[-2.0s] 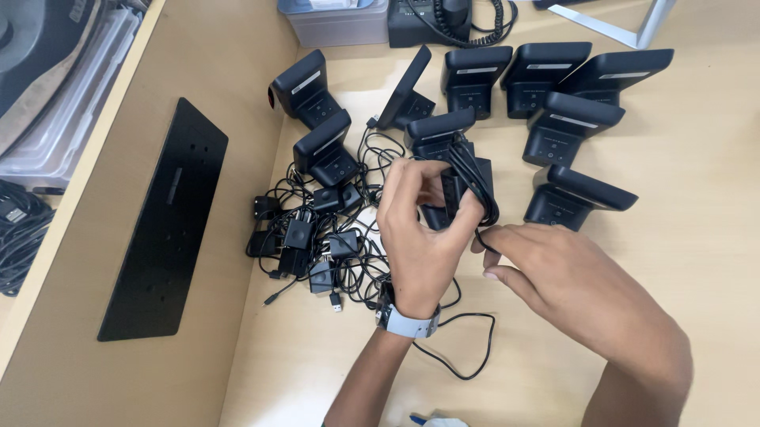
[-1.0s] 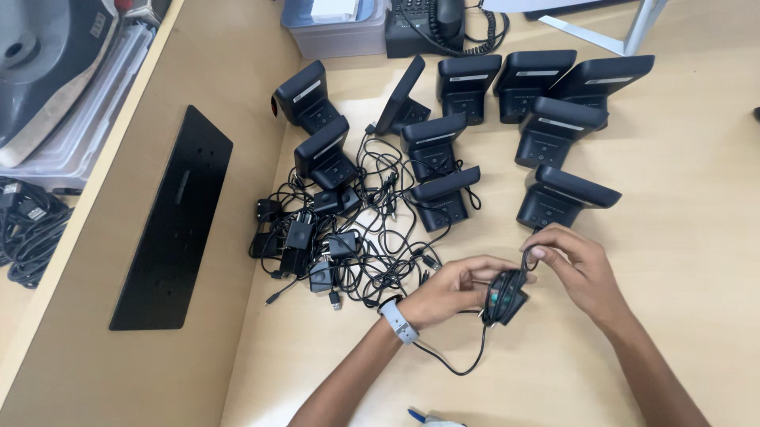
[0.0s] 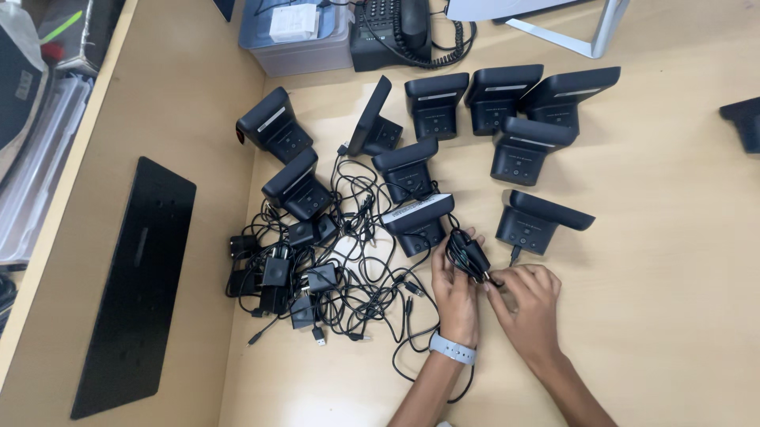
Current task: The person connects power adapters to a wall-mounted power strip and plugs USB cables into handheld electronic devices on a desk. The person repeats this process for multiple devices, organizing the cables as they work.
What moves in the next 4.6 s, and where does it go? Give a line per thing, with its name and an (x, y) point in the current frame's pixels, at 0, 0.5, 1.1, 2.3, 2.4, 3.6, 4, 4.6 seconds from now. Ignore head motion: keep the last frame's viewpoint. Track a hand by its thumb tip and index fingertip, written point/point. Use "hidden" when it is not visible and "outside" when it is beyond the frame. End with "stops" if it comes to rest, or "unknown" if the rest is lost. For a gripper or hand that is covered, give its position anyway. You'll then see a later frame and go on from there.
black power adapter with wrapped cable: (468, 256) (479, 260) (504, 267) (552, 281) (583, 283) (691, 213) (675, 202) (692, 175)
black payment speaker with angled panel: (538, 221) (538, 221) (538, 221) (577, 228) (612, 233) (680, 150) (678, 150) (687, 132)
left hand: (463, 256)/(456, 236) (489, 268)/(465, 245) (512, 281)/(491, 258) (556, 306)/(541, 257) (585, 308)/(572, 257) (666, 269)/(650, 201) (631, 253)/(634, 213) (634, 256)/(638, 223)
right hand: (487, 288)/(493, 276) (495, 303)/(500, 290) (516, 306)/(534, 286) (591, 231)/(599, 216) (624, 233)/(633, 217) (692, 210)/(733, 186) (636, 202)/(704, 164) (667, 179)/(697, 149)

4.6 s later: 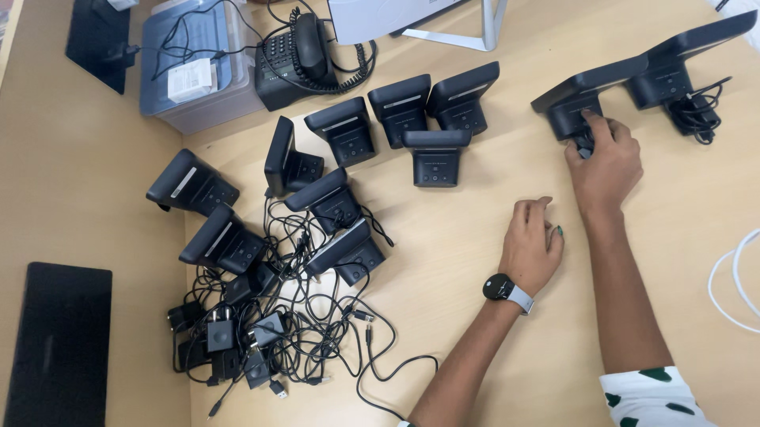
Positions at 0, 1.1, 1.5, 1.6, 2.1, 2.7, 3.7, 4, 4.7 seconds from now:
black power adapter with wrapped cable: (585, 142) (602, 129) (604, 128) (605, 127) (616, 137) stops
black payment speaker with angled panel: (579, 100) (600, 93) (600, 93) (601, 92) (579, 90) stops
black USB cable: (389, 370) (389, 370) (389, 370) (389, 370) (389, 370) (389, 370) (389, 370) (377, 334) (355, 331)
left hand: (556, 231)/(550, 198) (559, 232)/(555, 202) (560, 232)/(556, 203) (561, 232)/(557, 203) (559, 230)/(555, 201) (522, 260)/(512, 232) (317, 319)/(303, 306) (309, 313)/(297, 306) (318, 319)/(312, 314)
right hand: (572, 148)/(587, 116) (577, 137)/(615, 104) (581, 137)/(618, 104) (581, 138)/(617, 103) (578, 154)/(647, 107) (536, 233)/(575, 199) (377, 271)/(371, 241) (407, 268)/(402, 250) (339, 318)/(333, 302)

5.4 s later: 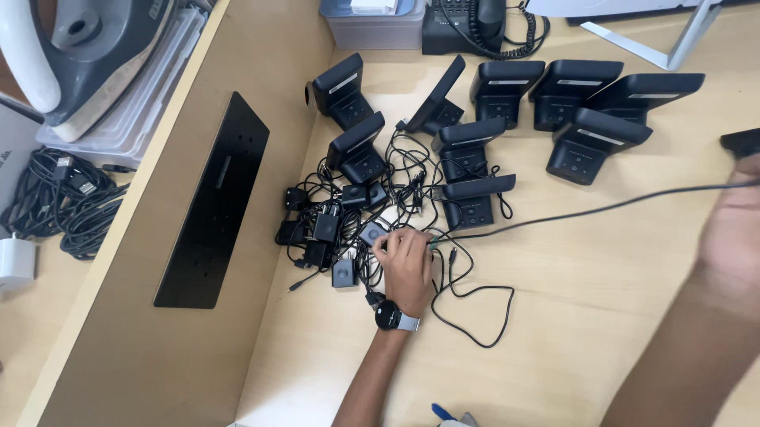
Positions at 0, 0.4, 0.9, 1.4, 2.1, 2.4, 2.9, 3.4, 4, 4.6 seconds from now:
black USB cable: (570, 213) (577, 199) (510, 264) (563, 178) (530, 234) (562, 187) (623, 160) (552, 215) (551, 180) (538, 219)
left hand: (427, 247)/(431, 239) (446, 246)/(442, 242) (536, 215)/(520, 203) (446, 188)/(438, 179) (486, 214)/(484, 203) (456, 197)/(443, 203) (418, 189)/(424, 182) (469, 208)/(475, 205) (495, 210)/(507, 209) (508, 219)/(515, 207)

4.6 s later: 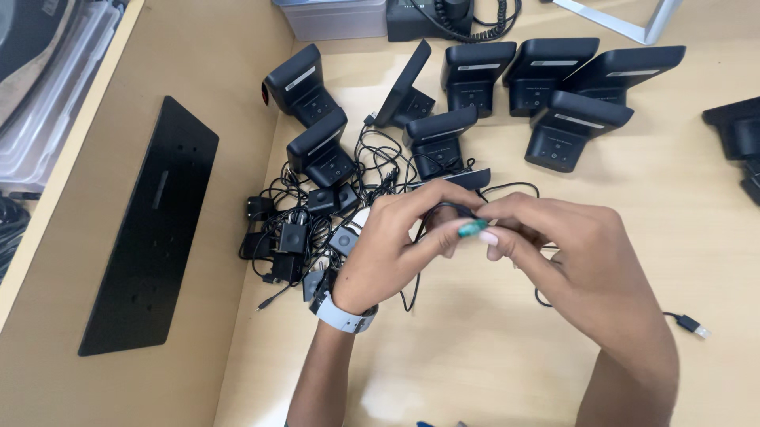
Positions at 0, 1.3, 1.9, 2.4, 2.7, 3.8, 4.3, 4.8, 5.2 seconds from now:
black USB cable: (505, 216) (516, 266) (537, 211) (524, 180) (541, 185) (578, 290) (497, 290) (473, 293) (470, 292)
left hand: (467, 222)/(476, 209) (453, 267)/(459, 228) (401, 177)/(411, 162) (350, 189)/(342, 162) (350, 189)/(322, 137) (471, 297)/(468, 264) (460, 236)/(462, 194) (473, 250)/(471, 223) (454, 242)/(458, 210)
right hand: (493, 237)/(487, 212) (549, 289)/(547, 289) (598, 216)/(608, 205) (625, 175)/(636, 167) (623, 179)/(629, 170) (697, 171)/(673, 154) (554, 240)/(525, 214) (513, 246)/(509, 222) (503, 243)/(507, 211)

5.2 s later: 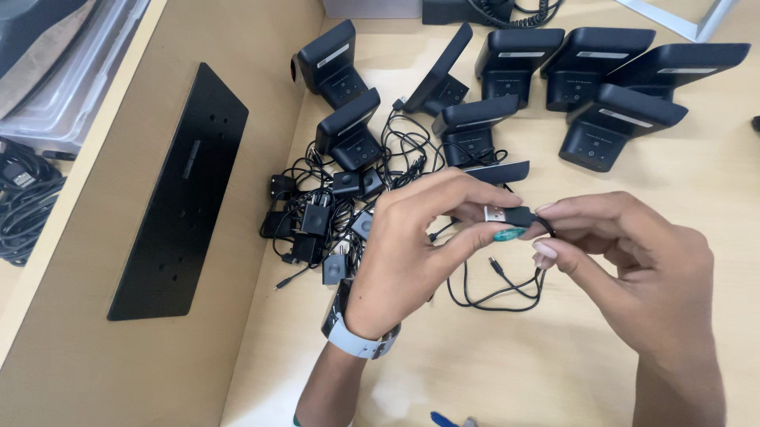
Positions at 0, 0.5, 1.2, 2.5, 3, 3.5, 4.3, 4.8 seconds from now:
black USB cable: (511, 288) (518, 286) (516, 287) (511, 281) (522, 276) (521, 282) (505, 277) (492, 283)
black two-pin USB power adapter: (363, 224) (363, 224) (363, 224) (371, 217) (377, 209) (471, 219) (439, 148) (442, 162)
left hand: (501, 234)/(510, 201) (502, 257)/(520, 235) (504, 258)/(523, 237) (363, 238)/(382, 209) (384, 226)/(369, 198) (463, 241)/(477, 171) (405, 131)/(476, 154) (430, 157)/(448, 136)
right hand: (547, 240)/(554, 206) (574, 250)/(561, 234) (574, 260)/(565, 243) (532, 241)/(533, 228) (572, 224)/(564, 215) (531, 225)/(516, 191) (536, 190)/(518, 174) (521, 191)/(497, 189)

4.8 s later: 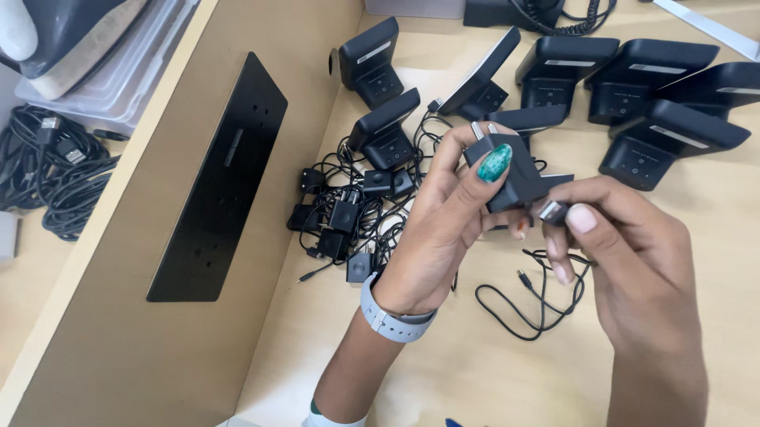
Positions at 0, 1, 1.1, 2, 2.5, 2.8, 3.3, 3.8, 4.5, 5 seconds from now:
black USB cable: (538, 302) (537, 297) (537, 296) (541, 296) (531, 307) (523, 301) (561, 268) (482, 259) (471, 258) (561, 225)
black two-pin USB power adapter: (506, 173) (520, 184) (527, 177) (547, 196) (517, 225) (473, 194) (389, 201) (258, 206) (242, 205) (242, 205)
left hand: (490, 165)/(505, 144) (523, 184)/(486, 151) (533, 183)/(494, 151) (586, 240)/(533, 150) (528, 269)/(519, 140) (475, 227)/(476, 130) (453, 215)/(452, 191) (442, 207)/(450, 199) (435, 204)/(442, 198) (445, 205)/(450, 200)
right hand: (580, 208)/(550, 203) (578, 220)/(595, 200) (586, 217)/(609, 202) (599, 237)/(622, 204) (513, 275)/(538, 184) (468, 240)/(486, 165) (393, 236)/(402, 178) (263, 233)/(266, 183) (259, 231)/(261, 185) (569, 231)/(556, 196)

